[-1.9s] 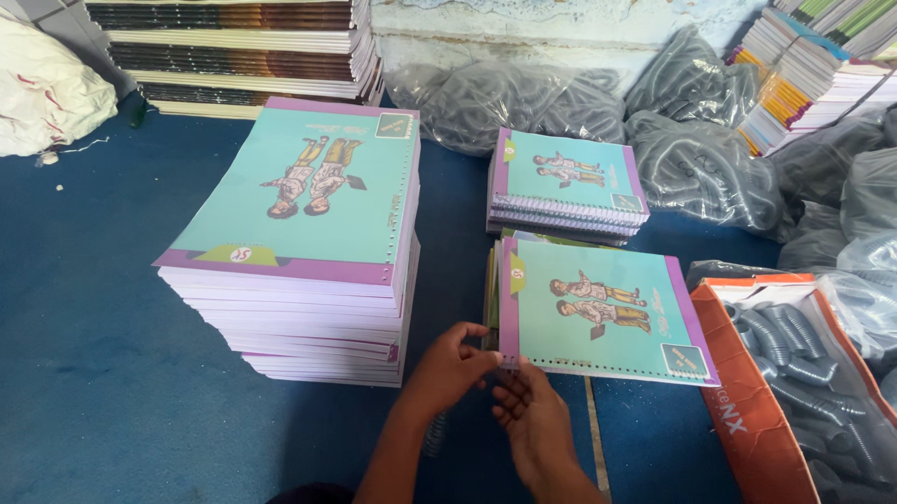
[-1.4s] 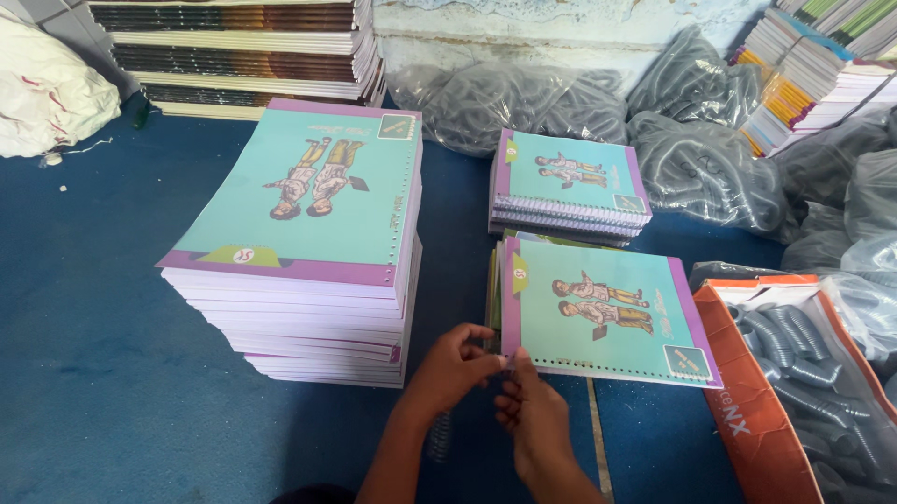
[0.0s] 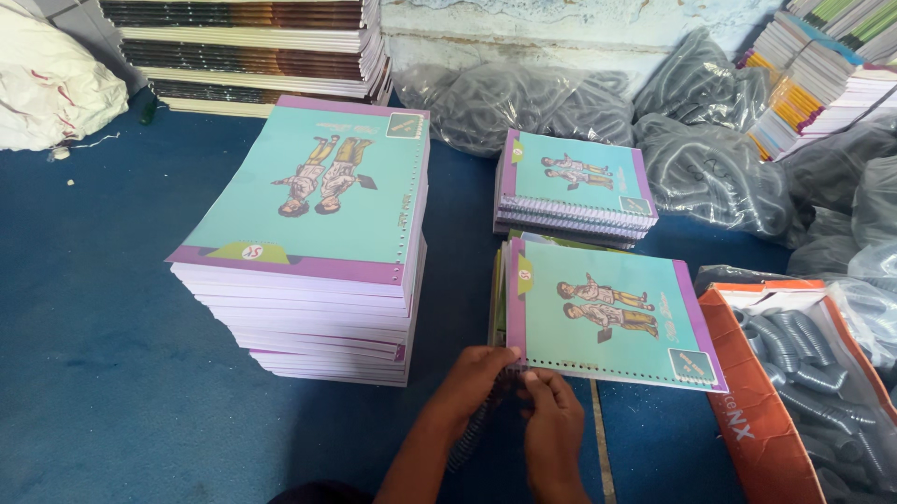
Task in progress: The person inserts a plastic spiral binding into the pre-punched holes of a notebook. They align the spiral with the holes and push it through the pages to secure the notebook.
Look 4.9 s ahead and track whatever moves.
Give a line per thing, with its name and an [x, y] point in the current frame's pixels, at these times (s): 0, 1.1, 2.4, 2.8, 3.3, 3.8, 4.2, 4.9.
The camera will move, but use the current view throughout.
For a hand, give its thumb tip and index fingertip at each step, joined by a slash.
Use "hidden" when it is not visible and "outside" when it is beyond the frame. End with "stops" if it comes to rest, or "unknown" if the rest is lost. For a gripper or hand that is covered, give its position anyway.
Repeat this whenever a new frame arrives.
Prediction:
left hand: [515, 350]/[521, 371] [514, 362]/[495, 345] [513, 348]/[519, 366] [518, 349]/[522, 366] [516, 356]/[511, 356] [521, 353]/[523, 364] [517, 345]/[525, 353] [516, 349]/[521, 354]

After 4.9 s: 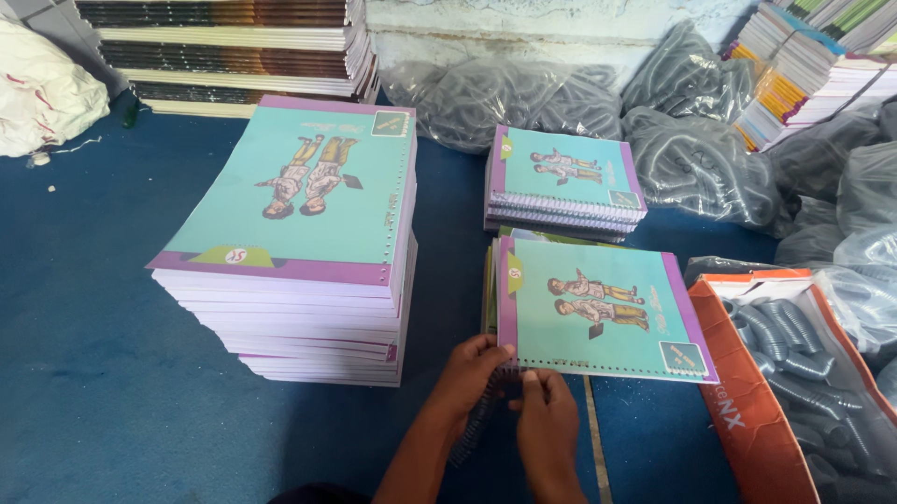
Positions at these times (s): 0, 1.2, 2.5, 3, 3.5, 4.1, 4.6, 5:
clear plastic spiral coil: [485, 403] [491, 403] [466, 397] [468, 395] [475, 395] stops
left hand: [508, 346]/[514, 352] [509, 349]/[514, 351] [504, 356]/[495, 352] [507, 368]/[490, 345] [511, 353]/[510, 356] [508, 366]/[494, 348] [510, 377]/[497, 342] [509, 363]/[495, 359]
right hand: [529, 372]/[514, 375] [535, 374]/[518, 378] [522, 372]/[519, 362] [539, 369]/[529, 375] [540, 367]/[526, 370] [538, 356]/[521, 368] [535, 356]/[529, 380] [546, 356]/[521, 375]

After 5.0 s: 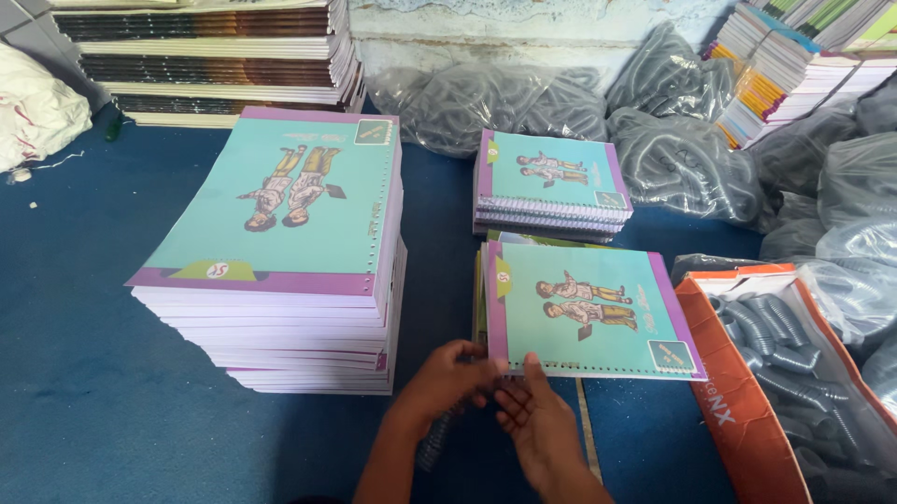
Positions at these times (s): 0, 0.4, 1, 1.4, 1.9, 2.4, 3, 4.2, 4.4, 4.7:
left hand: [498, 365]/[485, 361] [500, 360]/[490, 356] [488, 348]/[483, 355] [497, 369]/[481, 347] [500, 391]/[485, 339] [494, 350]/[492, 358] [499, 374]/[481, 344] [502, 381]/[485, 337] [496, 366]/[482, 348] [496, 352]/[492, 355]
right hand: [534, 356]/[510, 376] [533, 364]/[513, 367] [517, 375]/[517, 362] [530, 356]/[513, 378] [540, 355]/[514, 378] [539, 358]/[520, 361] [524, 364]/[509, 366] [552, 360]/[525, 376] [550, 348]/[526, 382] [544, 355]/[533, 361]

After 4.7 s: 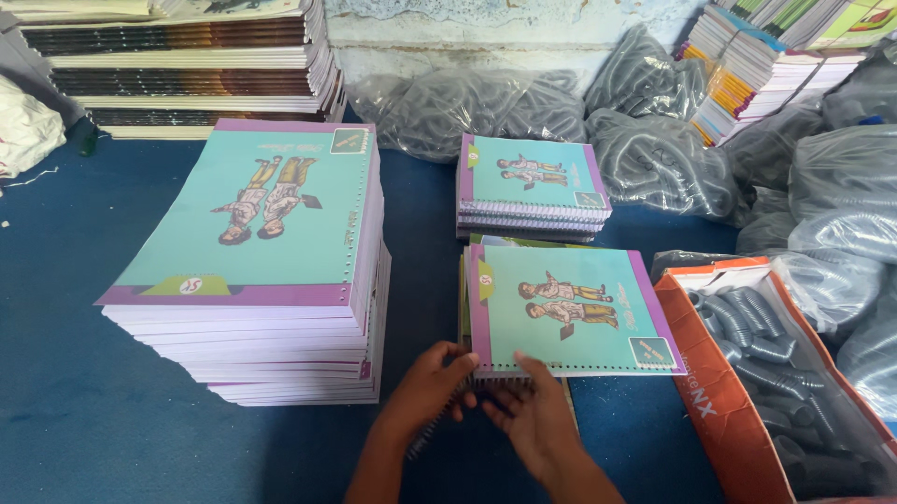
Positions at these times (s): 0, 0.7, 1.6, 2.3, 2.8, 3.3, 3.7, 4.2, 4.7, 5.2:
left hand: [477, 355]/[475, 358] [479, 359]/[473, 355] [488, 392]/[468, 346] [486, 373]/[474, 355] [490, 383]/[473, 347] [473, 354]/[472, 357] [483, 378]/[467, 340] [485, 366]/[468, 353] [493, 370]/[478, 344] [484, 349]/[478, 361]
right hand: [525, 356]/[515, 362] [505, 377]/[503, 360] [511, 365]/[501, 378] [539, 344]/[515, 383] [517, 366]/[512, 365] [508, 376]/[507, 361] [522, 354]/[502, 380] [554, 365]/[524, 373] [541, 349]/[521, 359] [516, 372]/[511, 352]

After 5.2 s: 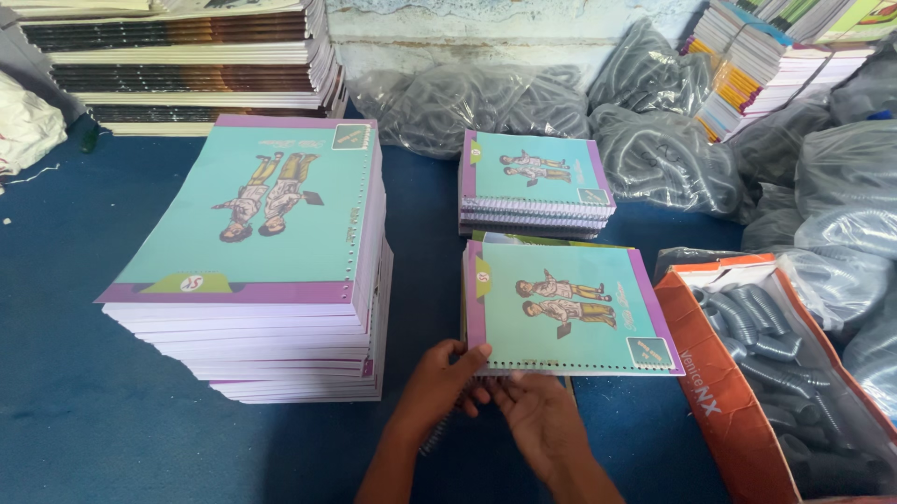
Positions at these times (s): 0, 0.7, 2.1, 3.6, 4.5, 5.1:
left hand: [486, 346]/[480, 359] [483, 352]/[469, 349] [495, 381]/[459, 327] [475, 350]/[448, 334] [482, 370]/[476, 378] [489, 365]/[479, 371]
right hand: [518, 369]/[513, 349] [541, 359]/[526, 358] [539, 356]/[517, 375] [520, 373]/[524, 360] [557, 371]/[539, 367] [565, 355]/[534, 383]

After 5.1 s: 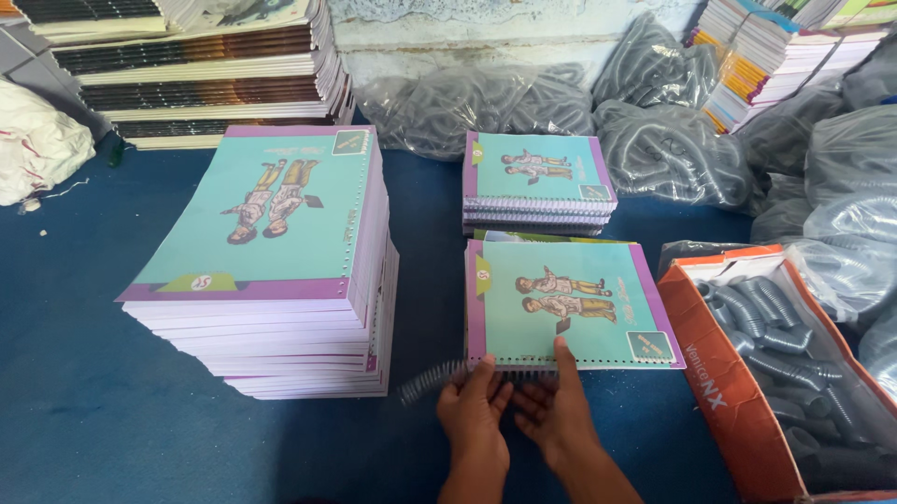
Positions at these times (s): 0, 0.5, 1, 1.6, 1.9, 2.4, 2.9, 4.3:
left hand: [487, 359]/[478, 365] [478, 364]/[473, 357] [481, 350]/[480, 367] [484, 364]/[476, 362] [470, 346]/[490, 358] [489, 360]/[482, 363] [485, 360]/[481, 359] [473, 353]/[478, 349]
right hand: [562, 348]/[534, 377] [530, 358]/[536, 360] [555, 356]/[535, 365] [556, 350]/[538, 358] [532, 372]/[535, 354] [541, 368]/[538, 350] [558, 355]/[539, 361] [542, 369]/[539, 360]

